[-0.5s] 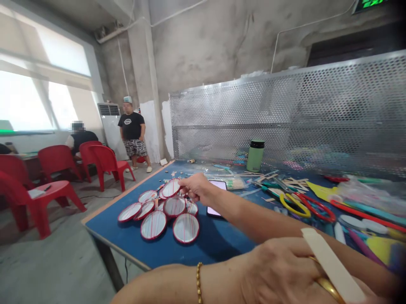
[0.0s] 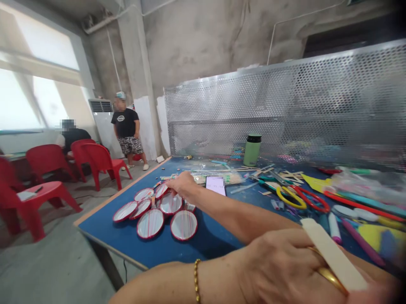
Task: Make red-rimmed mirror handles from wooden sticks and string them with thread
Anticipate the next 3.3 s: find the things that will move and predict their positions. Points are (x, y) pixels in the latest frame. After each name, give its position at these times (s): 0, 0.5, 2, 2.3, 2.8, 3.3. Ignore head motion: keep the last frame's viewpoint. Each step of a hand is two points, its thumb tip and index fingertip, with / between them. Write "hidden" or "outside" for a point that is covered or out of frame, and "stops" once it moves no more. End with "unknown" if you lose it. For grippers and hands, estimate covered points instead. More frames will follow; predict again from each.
round red-rimmed mirror: (161, 190) (176, 196) (176, 196) hidden hidden hidden
flat pale wooden stick: (335, 279) outside (281, 193) (319, 225) (327, 236) (328, 242)
right hand: (166, 183)/(169, 184) (233, 183)/(239, 195) outside unknown

